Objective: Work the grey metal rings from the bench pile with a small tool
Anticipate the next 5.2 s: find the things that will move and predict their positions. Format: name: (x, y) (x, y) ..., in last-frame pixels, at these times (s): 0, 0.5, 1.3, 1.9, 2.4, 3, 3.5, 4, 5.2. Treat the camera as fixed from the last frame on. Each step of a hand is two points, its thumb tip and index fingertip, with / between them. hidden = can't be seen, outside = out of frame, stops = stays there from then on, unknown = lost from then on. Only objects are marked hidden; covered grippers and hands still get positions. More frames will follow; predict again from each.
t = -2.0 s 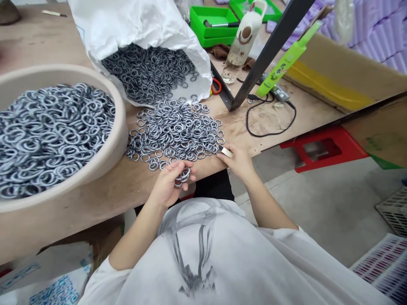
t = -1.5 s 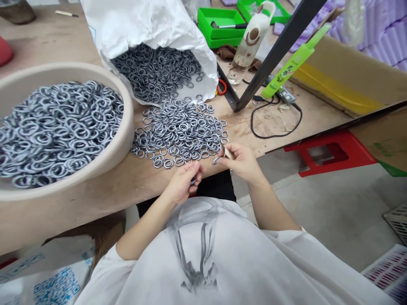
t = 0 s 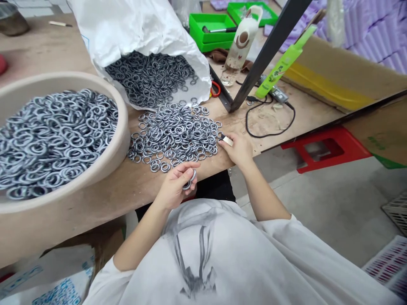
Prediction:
small cream-handled blade tool: (227, 140) (206, 157) (196, 166) (196, 174) (201, 168) (220, 146) (197, 165) (198, 169) (211, 151)
left hand: (195, 169)/(196, 169) (192, 161)/(194, 168) (187, 163)/(187, 176) (190, 164)/(188, 174) (194, 168)/(191, 179) (195, 163)/(197, 165) (186, 164)/(184, 170) (190, 165)/(191, 174) (102, 148)/(103, 138)
right hand: (220, 141)/(223, 137) (194, 158)/(202, 156) (191, 169)/(196, 173) (188, 179)/(199, 183) (193, 168)/(195, 165) (208, 147)/(212, 151) (186, 172)/(183, 162) (186, 178)/(186, 166) (207, 150)/(209, 158)

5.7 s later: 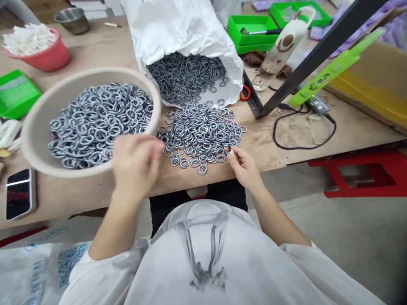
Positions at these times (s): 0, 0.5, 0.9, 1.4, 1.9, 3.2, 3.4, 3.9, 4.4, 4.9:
small cream-handled blade tool: (232, 153) (210, 166) (207, 170) (209, 158) (202, 169) (201, 155) (199, 156) (194, 163) (197, 159) (191, 169)
bunch of grey metal rings: hidden (195, 163) (195, 165) (195, 168) (198, 175) (182, 161) (181, 160) (186, 171) stops
left hand: (160, 147)/(160, 145) (185, 164)/(190, 160) (192, 163)/(196, 166) (197, 163)/(196, 176) (198, 171)/(197, 183) (182, 159)/(182, 164) (181, 159)/(183, 162) (183, 162)/(184, 169) (184, 159)/(185, 172) (187, 164)/(187, 177)
right hand: (227, 156)/(224, 150) (200, 166)/(201, 161) (196, 168)/(200, 170) (201, 161)/(198, 167) (201, 161)/(207, 172) (189, 156)/(193, 155) (187, 159)/(190, 154) (183, 169)/(184, 161) (189, 163)/(186, 162) (188, 165)/(199, 172)

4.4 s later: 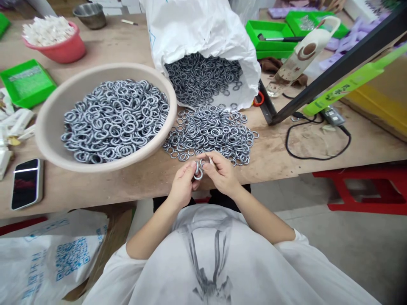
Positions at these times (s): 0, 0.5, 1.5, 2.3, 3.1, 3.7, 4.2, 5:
small cream-handled blade tool: (211, 162) (203, 172) (212, 172) (205, 178) (192, 155) (205, 170) (207, 160) (191, 159)
bunch of grey metal rings: (198, 171) (198, 174) (198, 170) (197, 177) (174, 178) (191, 172) (195, 173) (183, 180)
left hand: (199, 162)/(197, 174) (201, 167)/(199, 179) (198, 165)/(199, 171) (200, 166)/(196, 177) (177, 170)/(179, 170) (194, 163)/(193, 171) (198, 166)/(194, 178) (186, 176)/(188, 184)
right hand: (203, 166)/(199, 164) (202, 168)/(210, 175) (198, 172)/(205, 172) (198, 181)/(208, 184) (192, 155)/(195, 155) (194, 172)/(194, 167) (202, 167)/(198, 168) (187, 161)/(190, 158)

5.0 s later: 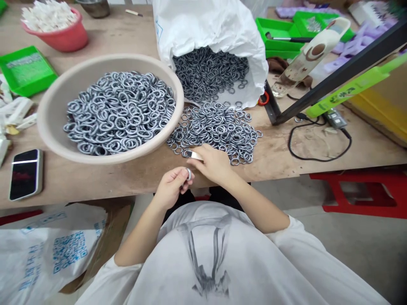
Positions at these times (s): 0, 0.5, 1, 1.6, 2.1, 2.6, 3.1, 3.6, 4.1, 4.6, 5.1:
small cream-handled blade tool: (195, 155) (205, 157) (209, 160) (206, 157) (191, 151) (208, 159) (205, 169) (205, 151) (203, 150) (200, 161) (198, 168)
bunch of grey metal rings: (188, 175) (186, 172) (197, 175) (199, 179) (172, 178) (194, 173) (194, 173) (192, 178) (178, 173) (190, 171) (189, 173)
left hand: (191, 171)/(192, 179) (187, 160)/(189, 162) (201, 160)/(201, 169) (202, 168)/(198, 181) (176, 166)/(178, 167) (199, 160)/(197, 171) (198, 160)/(194, 172) (197, 169)/(194, 182) (178, 157)/(184, 164) (191, 158)/(193, 169) (191, 158)/(191, 171)
right hand: (191, 157)/(194, 155) (190, 159)/(196, 164) (200, 159)/(198, 160) (202, 159)/(208, 169) (190, 153)/(191, 155) (197, 163)/(195, 162) (198, 170)/(208, 174) (199, 153)/(205, 155) (192, 152)/(194, 157) (191, 167)/(190, 160) (193, 168)/(203, 175)

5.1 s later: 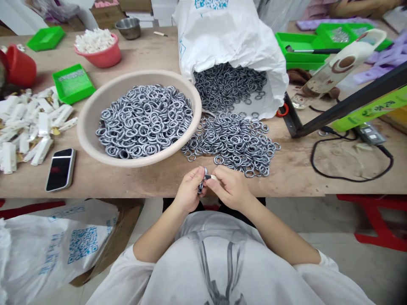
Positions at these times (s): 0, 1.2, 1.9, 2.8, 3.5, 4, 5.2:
small cream-handled blade tool: (212, 177) (218, 167) (218, 165) (190, 155) (243, 153) (248, 172) (234, 177)
left hand: (206, 167)/(204, 179) (206, 169)/(210, 179) (216, 169)/(212, 180) (147, 134)/(155, 124) (212, 154)/(200, 137) (202, 156)/(202, 145) (217, 171)/(216, 171)
right hand: (207, 177)/(216, 184) (208, 166)/(210, 173) (218, 167)/(214, 173) (189, 160)/(188, 147) (243, 152)/(234, 145) (249, 171)/(240, 166) (217, 177)/(221, 180)

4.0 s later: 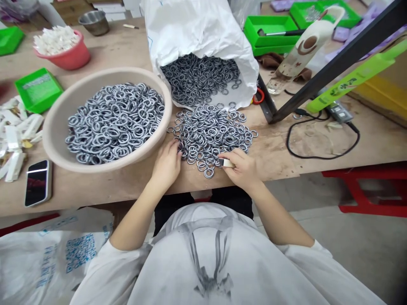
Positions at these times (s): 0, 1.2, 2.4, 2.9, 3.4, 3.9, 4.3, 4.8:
small cream-handled blade tool: (226, 163) (208, 170) (193, 176) (191, 179) (178, 156) (185, 163) (198, 156) (193, 167)
bunch of grey metal rings: hidden (192, 168) (186, 174) (185, 175) (158, 174) (174, 173) (183, 173) (184, 177)
left hand: (181, 152)/(182, 142) (190, 166)/(193, 166) (185, 165)/(187, 176) (186, 165)/(186, 176) (155, 166)/(163, 167) (167, 163)/(177, 169) (184, 164)/(185, 177) (186, 171)/(185, 185)
right hand: (226, 161)/(218, 158) (190, 172)/(198, 174) (188, 180)/(194, 179) (184, 184)/(196, 186) (175, 162)/(180, 157) (172, 165)/(178, 171) (187, 162)/(191, 166) (188, 166)/(200, 175)

